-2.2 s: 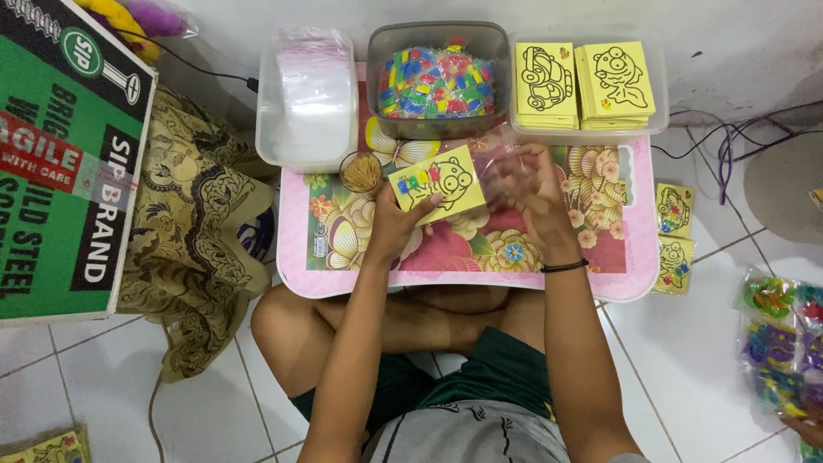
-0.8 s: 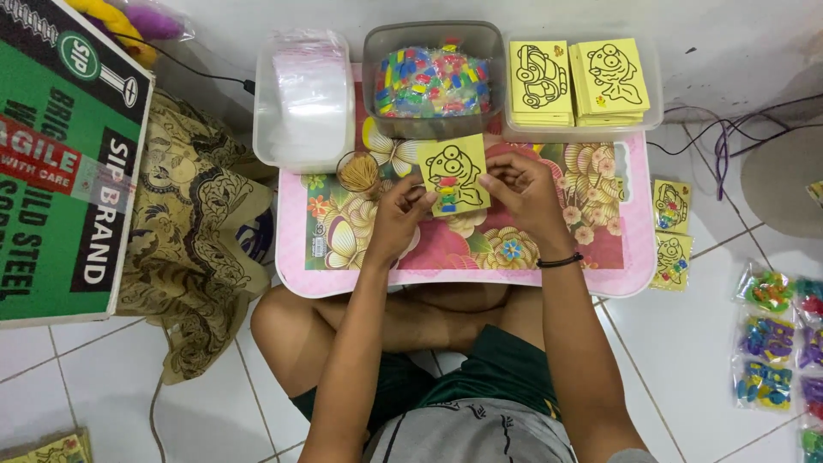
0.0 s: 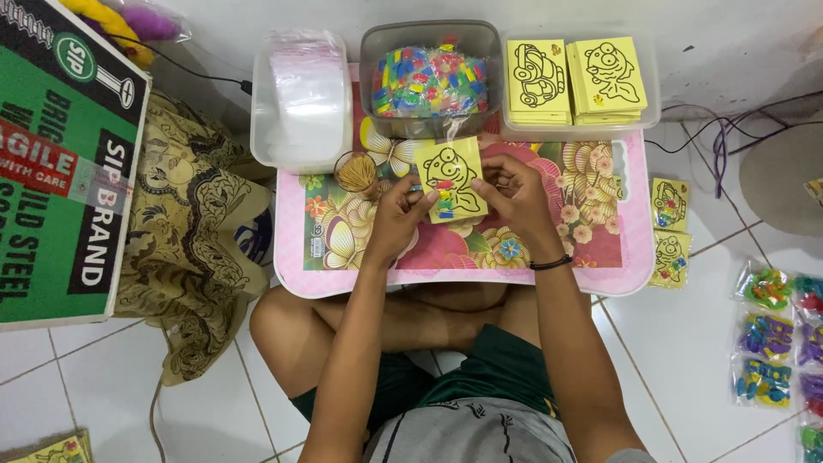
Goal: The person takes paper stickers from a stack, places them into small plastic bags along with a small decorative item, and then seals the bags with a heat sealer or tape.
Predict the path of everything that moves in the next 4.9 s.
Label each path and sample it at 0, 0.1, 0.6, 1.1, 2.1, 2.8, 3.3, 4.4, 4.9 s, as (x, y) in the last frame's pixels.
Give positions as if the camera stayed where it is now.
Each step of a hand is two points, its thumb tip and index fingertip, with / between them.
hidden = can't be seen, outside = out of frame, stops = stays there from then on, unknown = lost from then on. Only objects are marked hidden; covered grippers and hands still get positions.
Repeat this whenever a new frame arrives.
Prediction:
bagged yellow fish card with colorful pieces: (451, 179) (450, 179) (460, 171) (456, 181) (467, 197) (460, 212) (464, 214) (472, 200) (496, 198)
left hand: (438, 191)/(436, 184) (437, 190)/(433, 185) (433, 190)/(437, 177) (435, 195)/(435, 198) (436, 192)/(441, 195) (431, 190)/(423, 159) (438, 191)/(440, 178) (436, 190)/(442, 193) (439, 192)/(444, 188)
right hand: (472, 181)/(474, 168) (465, 183)/(467, 168) (469, 179)/(466, 160) (469, 188)/(464, 162) (490, 179)/(491, 181) (487, 192)/(485, 166) (486, 187)/(492, 181) (495, 182)/(505, 161) (520, 184)/(523, 181)

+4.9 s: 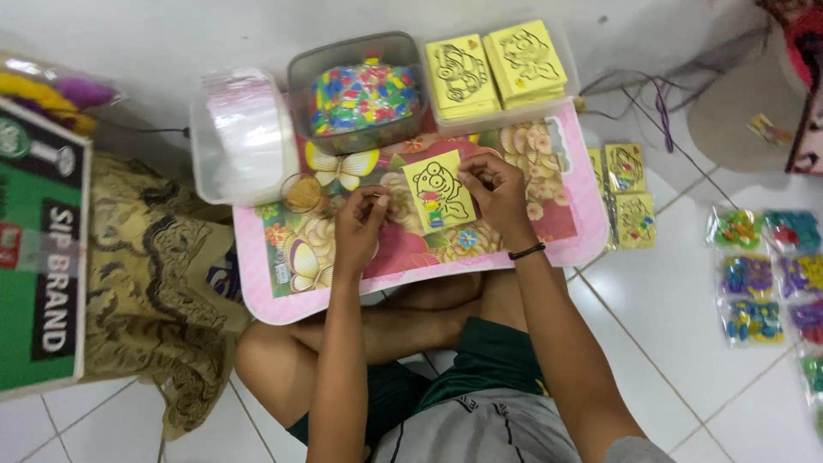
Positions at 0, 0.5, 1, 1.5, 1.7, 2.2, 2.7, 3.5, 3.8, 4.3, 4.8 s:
bagged yellow fish card with colorful pieces: (440, 192) (677, 180) (611, 219) (595, 211) (599, 207) (605, 211) hidden hidden hidden hidden hidden
small clear plastic bag: hidden hidden hidden hidden hidden hidden (238, 129) (232, 126) (229, 123) (323, 123) (372, 183)
left hand: (383, 197)/(389, 192) (391, 199)/(396, 194) (383, 200)/(387, 197) (385, 200)/(389, 198) (385, 198)/(392, 197) (393, 198)/(399, 196) (378, 199)/(379, 185) (377, 205)/(382, 196) (372, 204)/(381, 198) (349, 194)/(369, 190) (356, 188)/(366, 188)
right hand: (460, 174)/(462, 170) (708, 178)/(711, 169) (620, 223)/(620, 206) (596, 222)/(598, 209) (585, 223)/(587, 213) (622, 208)/(639, 194) (473, 132)/(494, 107) (253, 168)/(250, 166) (251, 169)/(245, 165) (368, 135)/(374, 119) (426, 218)/(404, 203)

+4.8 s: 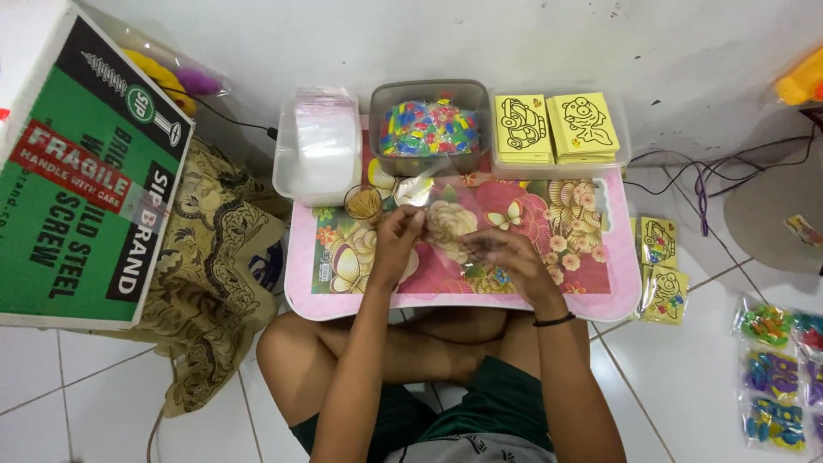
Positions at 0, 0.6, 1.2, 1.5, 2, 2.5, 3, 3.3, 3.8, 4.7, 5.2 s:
small clear plastic bag: (440, 212) (455, 241) (451, 243) (455, 239) (457, 240) (453, 238) (454, 243) (454, 241) (455, 236) stops
yellow car picture card: (522, 125) (522, 125) (522, 125) (522, 125) (522, 125) (522, 125) (522, 125) (522, 125) (522, 125) (524, 124) (554, 163)
left hand: (424, 213)/(431, 216) (448, 237)/(452, 240) (452, 236)/(448, 240) (453, 239)/(447, 241) (445, 236)/(457, 229) (440, 227)/(441, 236) (444, 235)/(448, 245) stops
right hand: (487, 253)/(466, 236) (465, 226)/(465, 217) (471, 221)/(475, 189) (466, 231)/(464, 209) (483, 233)/(483, 236) (472, 223)/(470, 225) (473, 220)/(473, 228) (490, 209)/(481, 219) (538, 192)/(528, 191) (533, 151)/(530, 135) (594, 190)/(587, 166)

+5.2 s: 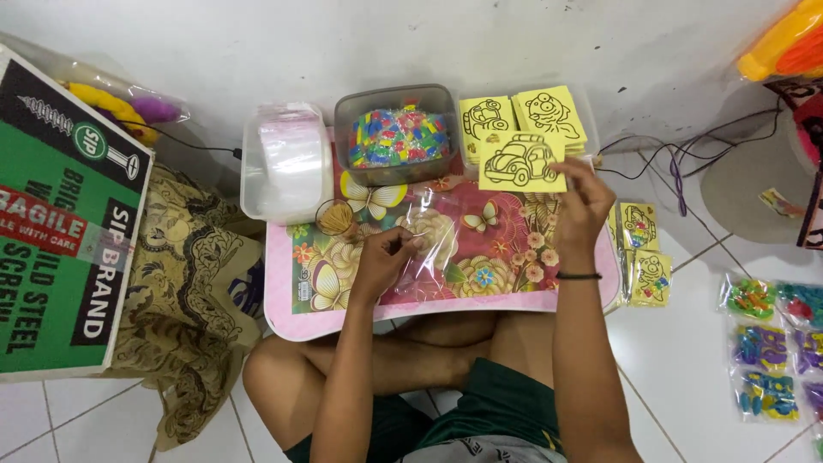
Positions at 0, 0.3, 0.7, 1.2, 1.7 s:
small clear plastic bag: (428, 240) (427, 245) (433, 260) stops
yellow car picture card: (521, 162) (520, 200) (488, 209) (483, 227) (483, 223)
left hand: (422, 242)/(417, 251) (422, 245)/(418, 253) (429, 258)/(423, 263) stops
right hand: (559, 187)/(550, 164) (539, 217)/(544, 201) (513, 218)/(530, 199) (514, 226)/(523, 204) (511, 226)/(523, 206)

